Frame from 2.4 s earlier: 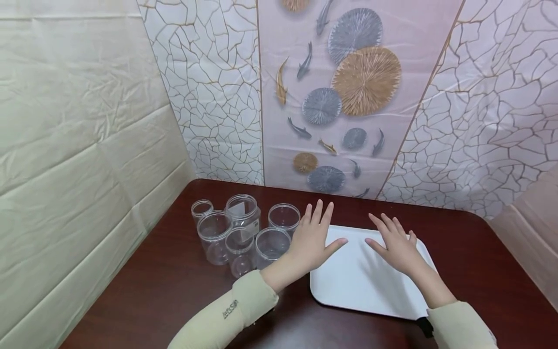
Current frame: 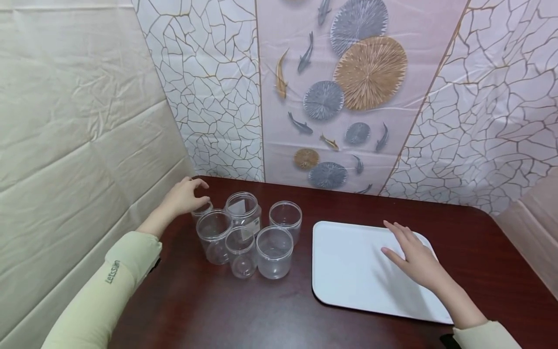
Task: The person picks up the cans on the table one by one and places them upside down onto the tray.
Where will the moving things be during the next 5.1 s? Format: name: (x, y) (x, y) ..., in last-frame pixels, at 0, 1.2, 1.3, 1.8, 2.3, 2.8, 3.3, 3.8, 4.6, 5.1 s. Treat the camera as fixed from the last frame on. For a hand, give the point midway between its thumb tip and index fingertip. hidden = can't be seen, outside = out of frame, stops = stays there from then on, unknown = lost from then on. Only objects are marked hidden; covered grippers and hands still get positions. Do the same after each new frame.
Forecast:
slim clear plastic can: (203, 215) (202, 213) (201, 213) (199, 211) (191, 210) (185, 195) (187, 184) (212, 179) (267, 199) (293, 211)
left hand: (214, 193) (217, 206) (216, 205) (213, 209) (204, 201) (194, 181) (192, 169) (215, 167) (269, 189) (295, 201)

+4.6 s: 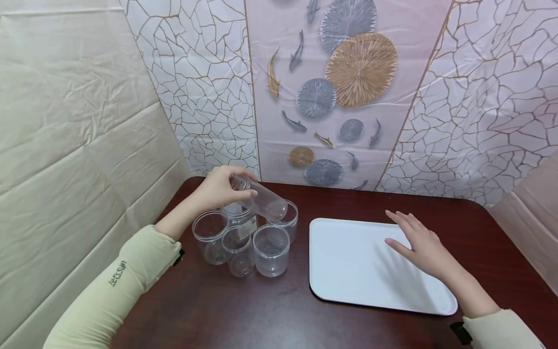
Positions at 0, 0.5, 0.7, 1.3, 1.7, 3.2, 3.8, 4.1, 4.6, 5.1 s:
slim clear plastic can: (260, 198) (286, 209) (292, 210) (316, 219) (330, 222) (353, 217) (357, 215) (358, 209) (359, 201) (373, 204)
left hand: (263, 188) (289, 199) (295, 201) (318, 211) (332, 214) (364, 213) (364, 210) (359, 203) (352, 198) (339, 196)
right hand: (389, 224) (387, 222) (385, 222) (369, 220) (354, 219) (349, 216) (354, 218) (360, 214) (374, 199) (385, 198)

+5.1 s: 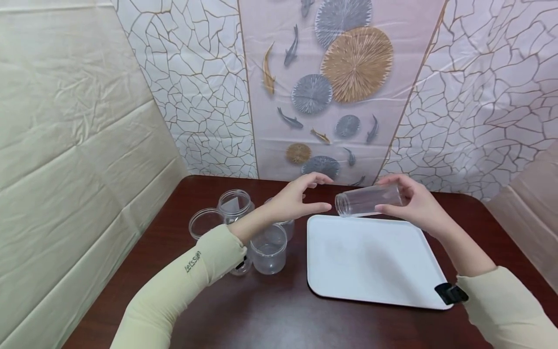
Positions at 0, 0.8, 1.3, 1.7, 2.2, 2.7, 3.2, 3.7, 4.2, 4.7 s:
slim clear plastic can: (370, 201) (400, 198) (419, 206) (422, 214) (415, 223) (414, 224) (414, 224) (414, 223) stops
left hand: (336, 194) (280, 204) (242, 219) (206, 214) (199, 215) (204, 216) (206, 217) (208, 218) (213, 220) (217, 219)
right hand: (381, 195) (405, 191) (418, 197) (420, 205) (415, 213) (413, 216) (412, 216) (409, 210) (415, 202) (422, 194)

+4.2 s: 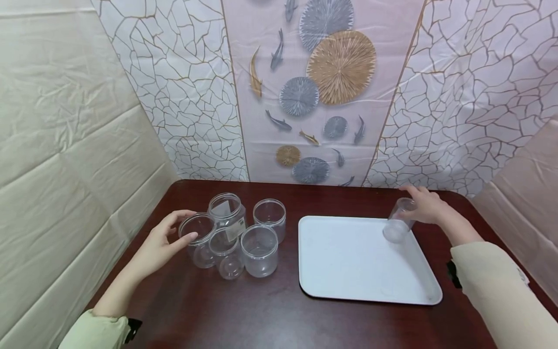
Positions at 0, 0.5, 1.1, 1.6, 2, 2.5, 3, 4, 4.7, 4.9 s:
wide tall clear plastic can: (200, 240) (200, 240) (200, 240) (200, 240) (200, 240) (200, 240) (202, 240) (187, 227) (178, 184) (184, 182)
left hand: (202, 224) (206, 223) (207, 222) (215, 222) (217, 225) (217, 233) (216, 238) (199, 222) (184, 176) (186, 175)
right hand: (401, 200) (408, 192) (388, 189) (365, 211) (357, 228) unknown

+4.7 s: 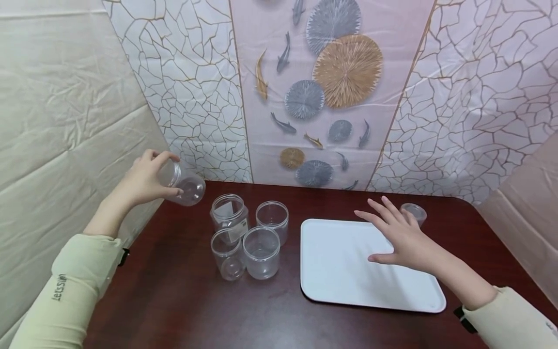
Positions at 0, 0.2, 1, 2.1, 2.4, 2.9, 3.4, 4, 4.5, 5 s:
wide tall clear plastic can: (182, 184) (189, 182) (208, 175) (271, 192) (292, 197) (312, 203) (324, 212) (331, 212) (344, 212) (360, 211)
left hand: (188, 176) (191, 175) (205, 168) (260, 183) (280, 190) (297, 199) (309, 209) (312, 211) (292, 201) (249, 191)
right hand: (365, 235) (363, 234) (360, 219) (370, 188) (367, 187) (353, 189) (347, 193) (349, 198) (364, 195) (380, 194)

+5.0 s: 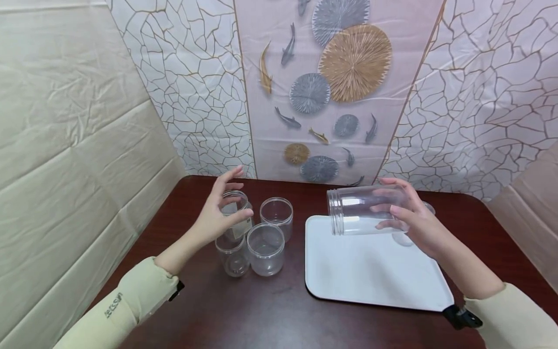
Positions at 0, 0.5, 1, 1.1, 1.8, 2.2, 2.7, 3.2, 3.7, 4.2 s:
wide tall clear plastic can: (368, 210) (380, 212) (395, 218) (399, 220) (421, 229) (432, 237) (430, 249) (429, 258) (426, 262) (426, 262)
left hand: (253, 189) (223, 192) (213, 194) (211, 194) (201, 197) (202, 201) (205, 204) stops
right hand: (388, 192) (399, 197) (414, 201) (417, 202) (429, 215) (431, 225) (430, 236) (425, 243) (420, 250) (421, 251)

